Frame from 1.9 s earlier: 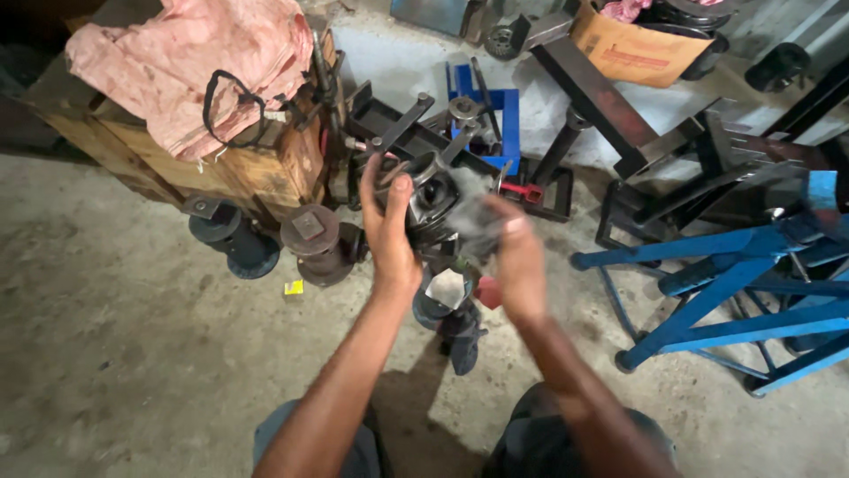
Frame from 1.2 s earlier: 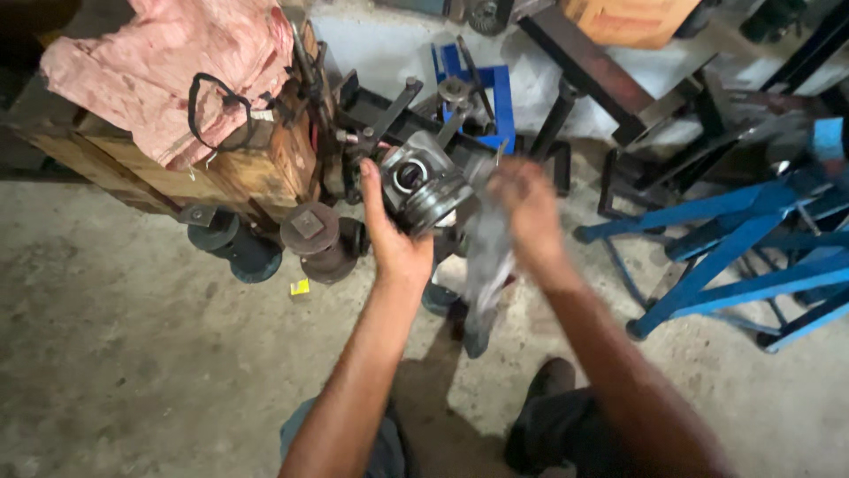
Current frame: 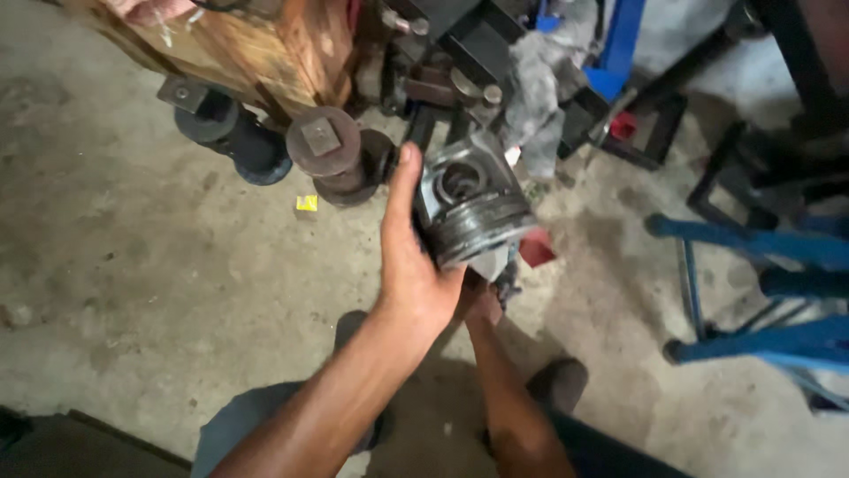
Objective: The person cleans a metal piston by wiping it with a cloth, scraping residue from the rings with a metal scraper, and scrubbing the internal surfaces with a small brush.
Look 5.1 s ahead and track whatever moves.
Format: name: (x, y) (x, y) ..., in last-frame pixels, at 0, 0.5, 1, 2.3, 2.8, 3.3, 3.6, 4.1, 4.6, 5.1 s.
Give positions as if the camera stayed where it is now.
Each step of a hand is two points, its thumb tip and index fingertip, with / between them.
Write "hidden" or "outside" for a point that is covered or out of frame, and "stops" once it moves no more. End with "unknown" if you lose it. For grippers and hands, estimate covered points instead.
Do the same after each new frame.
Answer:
metal piston: (474, 202) (460, 204) (453, 222) (588, 158) (610, 202) (614, 200) (588, 204) (590, 214) (576, 208) (582, 212)
red sandpaper piece with tan backing: hidden hidden hidden (708, 157) (732, 271) (680, 263) (623, 266) (662, 257) (623, 275) (625, 269)
left hand: (402, 153)/(444, 148) (399, 163)/(428, 162) (387, 174)/(428, 178) (520, 100)/(570, 89) (546, 159)/(597, 144) (562, 156)/(588, 148) (557, 165)/(537, 161) (542, 166)/(578, 170) (532, 155)/(553, 158) (543, 168)/(565, 173)
right hand: (458, 278)/(477, 270) (493, 276)/(509, 273) (468, 288)/(493, 270) (721, 170)/(712, 160) (725, 264)/(757, 256) (668, 288)/(675, 255) (619, 293)/(620, 265) (681, 290)/(689, 266) (651, 301)/(632, 273) (624, 303)/(627, 260)

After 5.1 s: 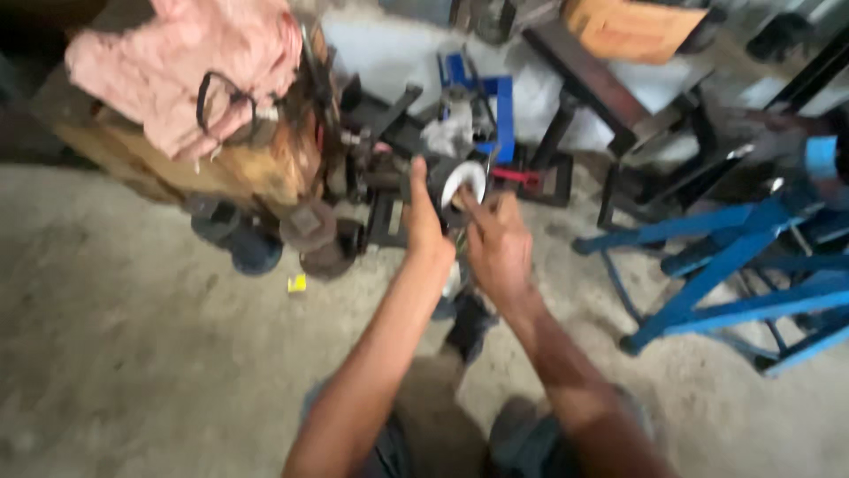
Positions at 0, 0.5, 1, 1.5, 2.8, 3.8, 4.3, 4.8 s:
metal piston: (454, 187) (447, 204) (473, 188) (457, 203) (444, 200) (455, 195) (440, 198) (455, 197)
red sandpaper piece with tan backing: (463, 198) (471, 231) (496, 202) (523, 193) (460, 225) (484, 221) (456, 226) (471, 225)
left hand: (418, 163)/(441, 169) (424, 186)/(417, 190) (448, 163)/(458, 166) (429, 174)/(444, 180) (426, 175)/(421, 180) (439, 181)/(429, 177) (415, 179)/(409, 180) (439, 181)/(429, 181)
right hand: (473, 220)/(459, 191) (474, 236)/(466, 224) (494, 207)/(494, 203) (523, 222)/(516, 201) (467, 251)/(460, 228) (488, 223)/(489, 218) (460, 240)/(453, 224) (468, 233)/(466, 229)

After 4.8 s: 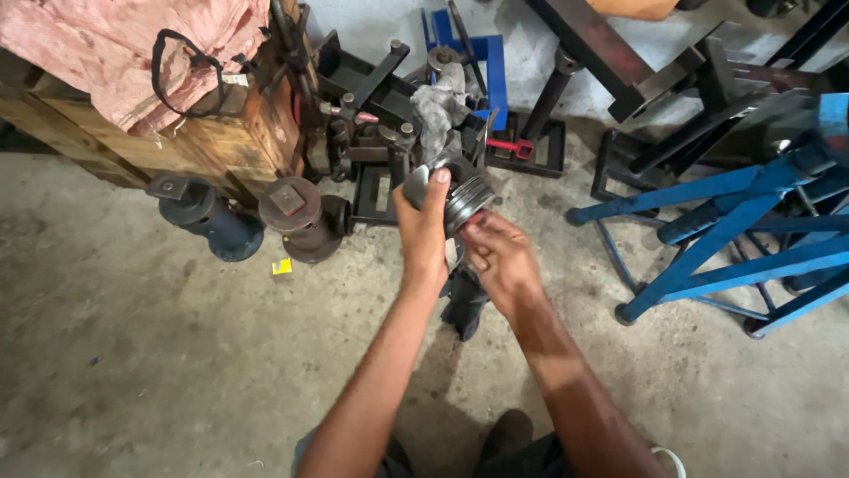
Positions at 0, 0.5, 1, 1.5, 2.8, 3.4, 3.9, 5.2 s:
metal piston: (456, 194) (463, 190) (473, 179) (473, 188) (469, 187) (459, 199) (447, 190) (457, 201)
red sandpaper piece with tan backing: (474, 223) (483, 224) (486, 230) (487, 236) (478, 238) (463, 245) (508, 225) (462, 239)
left hand: (439, 178)/(426, 177) (447, 174)/(432, 172) (463, 182)/(443, 164) (469, 183)/(444, 171) (443, 176)/(454, 169) (445, 178)/(442, 172) (414, 171)/(445, 171) (438, 182)/(434, 179)
right hand: (471, 232)/(469, 228) (476, 230)/(474, 224) (503, 219)/(502, 211) (491, 223)/(483, 217) (481, 224)/(474, 222) (467, 242)/(465, 235) (511, 220)/(513, 207) (465, 238)/(460, 233)

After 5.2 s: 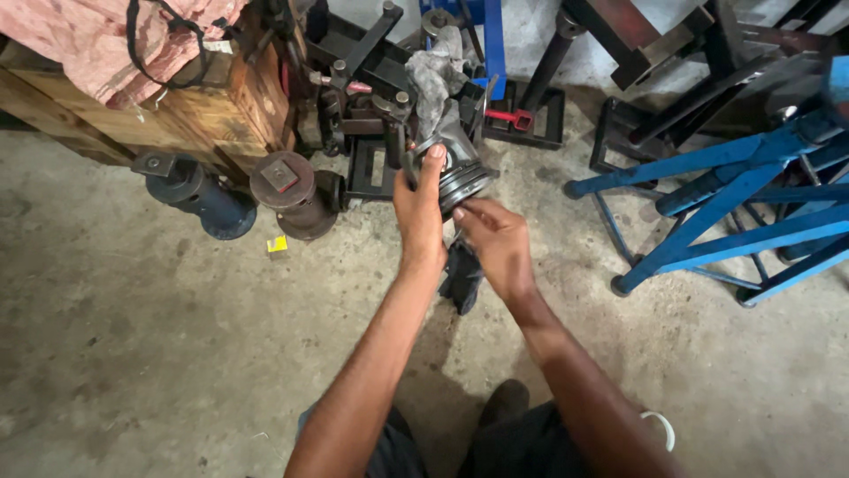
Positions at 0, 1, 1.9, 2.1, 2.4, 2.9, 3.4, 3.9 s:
metal piston: (455, 171) (462, 160) (458, 163) (457, 163) (448, 164) (437, 162) (441, 164) (444, 163)
red sandpaper piece with tan backing: (460, 212) hidden hidden hidden (479, 210) (457, 203) hidden hidden
left hand: (435, 151)/(431, 148) (443, 146)/(443, 141) (445, 153)/(430, 155) (441, 151)/(426, 153) (431, 149)/(419, 150) (410, 151)/(415, 149) (422, 154)/(415, 158) (426, 158)/(420, 156)
right hand: (463, 211)/(458, 205) (467, 205)/(461, 199) (463, 205)/(458, 205) (466, 215)/(461, 204) (496, 203)/(487, 197) (471, 213)/(464, 196) (461, 211)/(457, 201) (461, 207)/(460, 201)

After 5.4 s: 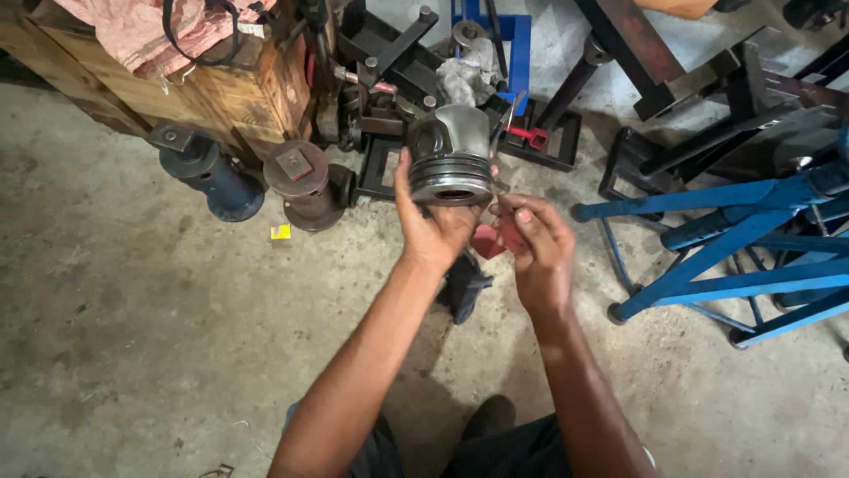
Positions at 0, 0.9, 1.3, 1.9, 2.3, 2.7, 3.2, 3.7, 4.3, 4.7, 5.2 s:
metal piston: (450, 157) (510, 199) (545, 223) (535, 234) (522, 238) (500, 88) (473, 80) (460, 58) (466, 72) stops
red sandpaper piece with tan backing: (511, 228) (507, 247) hidden hidden hidden (545, 214) (533, 169) (522, 101) (496, 66) (495, 69) (492, 85)
left hand: (397, 155)/(460, 142) (484, 186)/(489, 162) (548, 195)/(517, 152) (529, 206)/(534, 192) (536, 227)/(514, 196) (506, 75)/(474, 47) (477, 66)/(451, 38) (450, 37)/(424, 21) (465, 53)/(432, 24) stops
right hand: (527, 212)/(508, 201) (547, 215)/(529, 201) (527, 221)/(535, 204) (578, 208)/(554, 196) (557, 211)/(543, 203) (562, 204)/(552, 195) (550, 166)/(538, 160) (531, 95)/(540, 80) (499, 52)/(506, 59) (498, 55)/(503, 60) (495, 71)/(501, 74)

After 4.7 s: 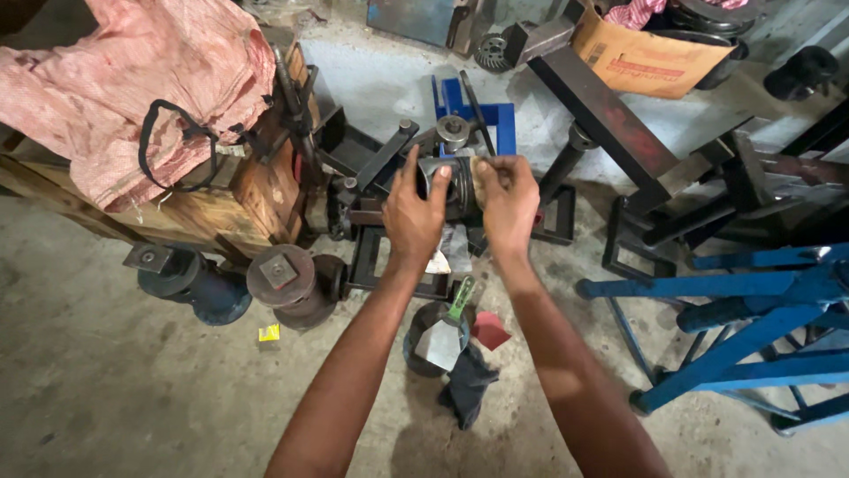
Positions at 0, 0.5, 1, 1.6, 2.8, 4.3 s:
red sandpaper piece with tan backing: (480, 181) (479, 196) (477, 202) (478, 193) (486, 200) (479, 207)
right hand: (482, 168)/(488, 171) (481, 183)/(487, 185) (479, 185)/(486, 186) (479, 180)/(486, 184) (487, 182)/(492, 187) (481, 191)/(489, 195)

